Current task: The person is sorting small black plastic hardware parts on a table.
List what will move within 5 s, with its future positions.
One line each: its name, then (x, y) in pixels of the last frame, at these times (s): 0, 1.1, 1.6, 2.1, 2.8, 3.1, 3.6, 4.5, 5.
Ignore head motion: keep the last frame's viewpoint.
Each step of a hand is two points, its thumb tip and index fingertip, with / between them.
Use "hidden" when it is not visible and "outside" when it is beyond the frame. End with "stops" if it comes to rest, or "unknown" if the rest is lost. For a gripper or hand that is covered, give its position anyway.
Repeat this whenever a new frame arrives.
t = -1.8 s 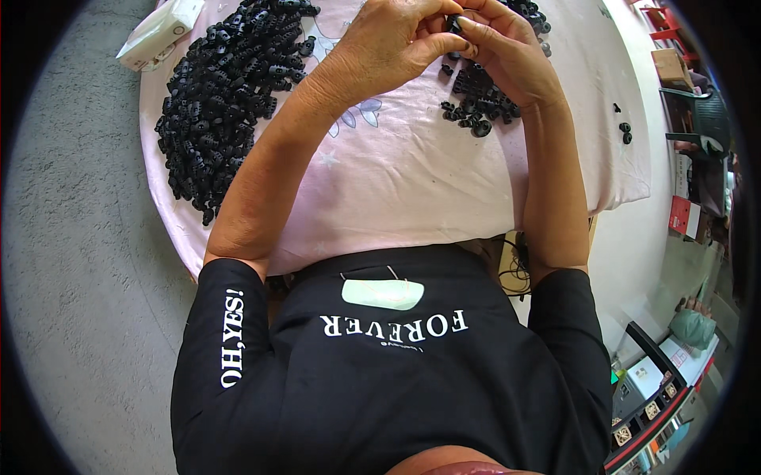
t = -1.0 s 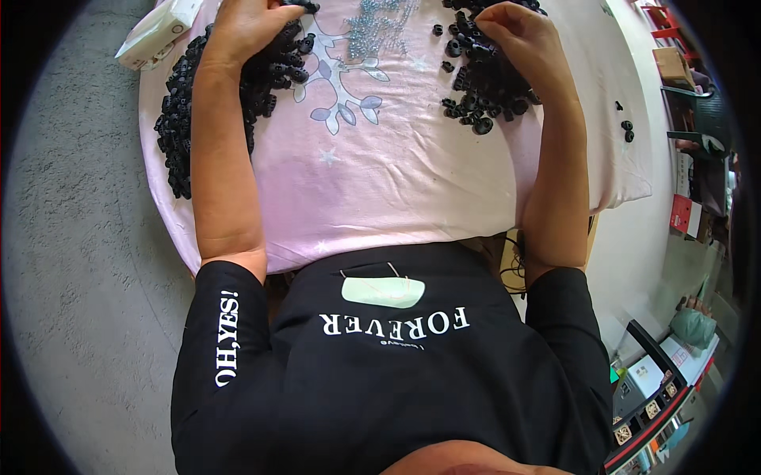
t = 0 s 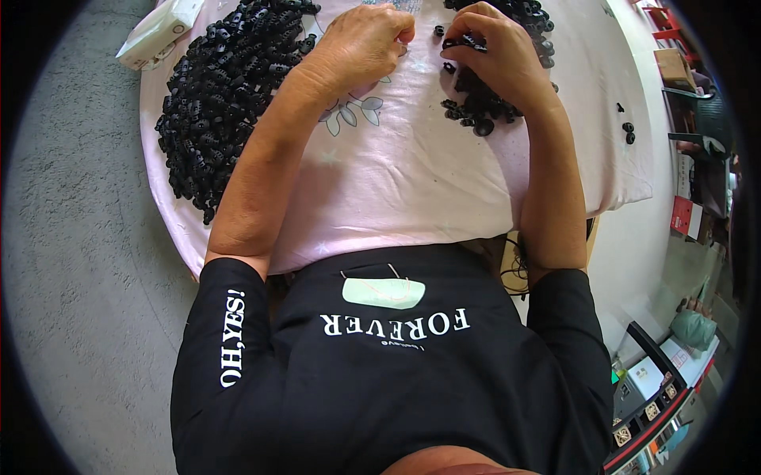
round black plastic part: (468, 40) (439, 26) (444, 26) (462, 16) (460, 16) (461, 17) (457, 19) (449, 21) (450, 20)
small black plastic insert: (449, 68) (449, 68) (449, 68) (452, 66) (426, 57) (425, 55) hidden hidden hidden
left hand: (395, 43)/(398, 39) (423, 18)/(425, 18) (434, 23)/(432, 23) (453, 66)/(455, 58) (418, 46)/(425, 43) (417, 49)/(422, 44) (433, 30)/(432, 27) (437, 22)/(438, 23) (437, 17)/(442, 17)
right hand: (451, 53)/(455, 37) (441, 32)/(440, 26) (457, 36)/(447, 29) (474, 12)/(463, 12) (473, 13)/(462, 15) (473, 14)/(462, 15) (466, 16)/(453, 17) stops

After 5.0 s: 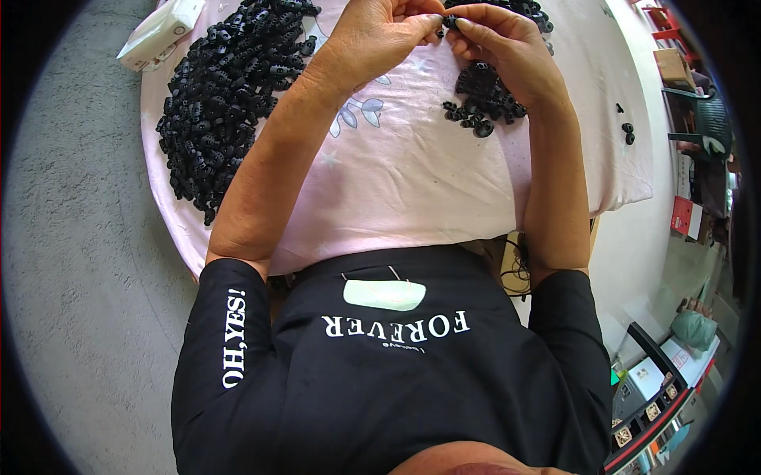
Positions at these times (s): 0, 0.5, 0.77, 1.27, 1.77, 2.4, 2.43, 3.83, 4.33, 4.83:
left hand: (436, 18)/(441, 19) (433, 19)/(436, 22) (436, 23)/(436, 28) (437, 21)/(439, 21) (455, 38)/(461, 14) (459, 39)/(455, 22) (458, 34)/(454, 16) (472, 91)/(476, 74) (418, 26)/(418, 25) (423, 31)/(428, 28)
right hand: (461, 20)/(446, 19) (462, 16)/(452, 17) (460, 20)/(449, 19) (457, 16)/(444, 14) (512, 32)/(494, 8) (467, 23)/(450, 5) (467, 24)/(455, 7) (484, 15)/(473, 20) (475, 43)/(475, 40) (469, 40)/(465, 32)

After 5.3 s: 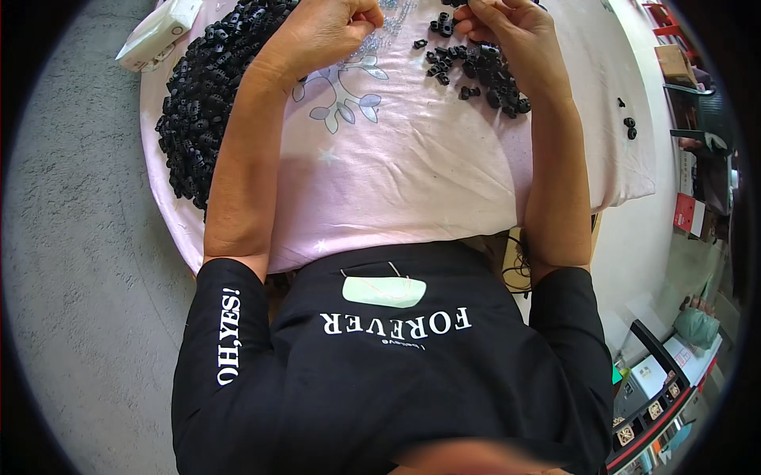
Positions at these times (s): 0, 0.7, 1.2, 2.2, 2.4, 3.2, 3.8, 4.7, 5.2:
round black plastic part: hidden (452, 4) (449, 7) (465, 2) (466, 1) (448, 10) (442, 17) (445, 15) (453, 14)
left hand: (368, 25)/(377, 24) (393, 21)/(395, 22) (421, 8)/(421, 5) (419, 21)/(418, 26) (416, 37)/(416, 33) (424, 9)/(429, 8) (425, 16)/(428, 16) (429, 16)/(432, 15) (441, 22)/(439, 10)
right hand: outside (459, 7)/outside (461, 5)/outside (475, 2)/outside outside (459, 8)/(446, 4) (452, 14)/(440, 13) (456, 11)/(440, 7) (463, 7)/(446, 1)

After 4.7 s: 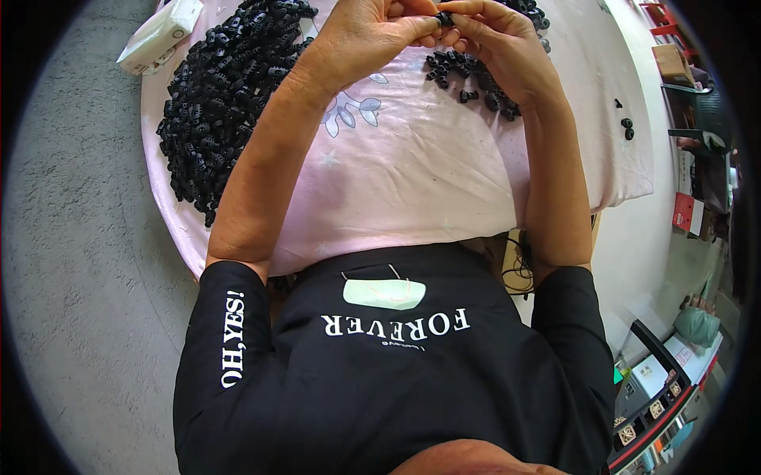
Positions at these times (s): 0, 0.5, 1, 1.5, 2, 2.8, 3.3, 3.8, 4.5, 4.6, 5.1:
left hand: (429, 20)/(432, 19) (441, 26)/(439, 15) (447, 45)/(456, 15) (452, 44)/(458, 20) outside (267, 5)/(259, 4) (287, 10)/(286, 13) (336, 44)/(335, 43) (368, 46)/(373, 39) (367, 45)/(371, 40) (404, 50)/(414, 40)
right hand: (456, 15)/(440, 11) (463, 11)/(446, 5) (458, 13)/(440, 1) (458, 14)/(443, 0) (465, 25)/(460, 22) (473, 60)/(473, 53) (459, 78)/(454, 59) (465, 50)/(453, 40) (460, 29)/(456, 28) (465, 29)/(462, 28) (469, 27)/(461, 25)

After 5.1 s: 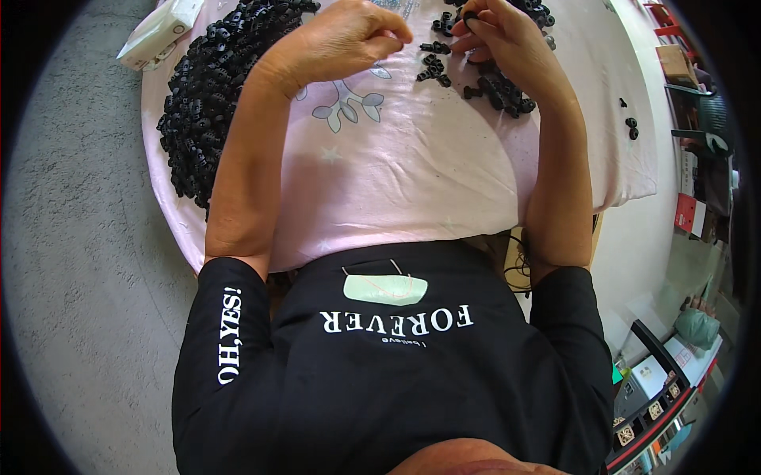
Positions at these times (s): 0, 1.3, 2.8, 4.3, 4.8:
round black plastic part: (470, 17) (489, 10) (499, 12) (463, 18) (454, 19)
left hand: (406, 45)/(417, 35) (437, 52)/(453, 44) (454, 54)/(448, 45) (431, 15)/(437, 14) (431, 11)/(436, 10)
right hand: (473, 23)/(465, 20) (494, 14)/(489, 12) (512, 21)/(504, 16) (466, 21)/(456, 15) (457, 23)/(452, 16)

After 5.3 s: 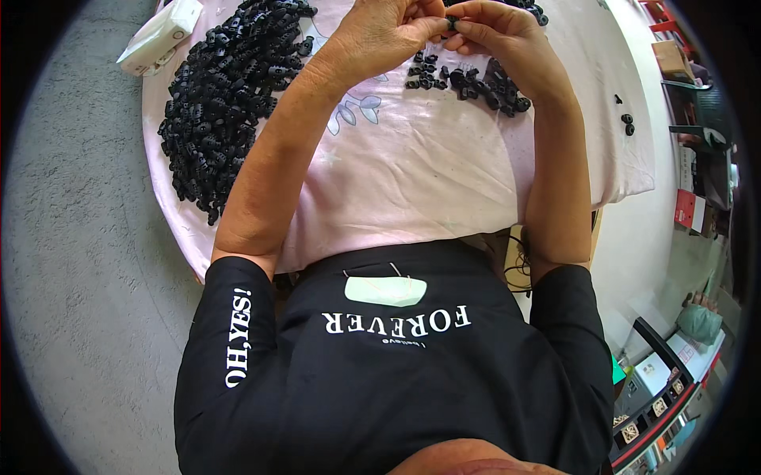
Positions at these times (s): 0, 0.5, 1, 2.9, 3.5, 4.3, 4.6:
round black plastic part: (451, 23) (453, 13) stops
left hand: (439, 22)/(437, 23) (397, 34)/(402, 33) (408, 40)/(414, 35) (436, 14)/(436, 15) (454, 16)/(448, 10) (441, 11)/(439, 13) (439, 10)/(437, 15)
right hand: (457, 22)/(444, 18) (462, 15)/(448, 8) (473, 7)/outside (454, 9)/outside (469, 1)/outside (469, 1)/outside (467, 3)/(457, 2)

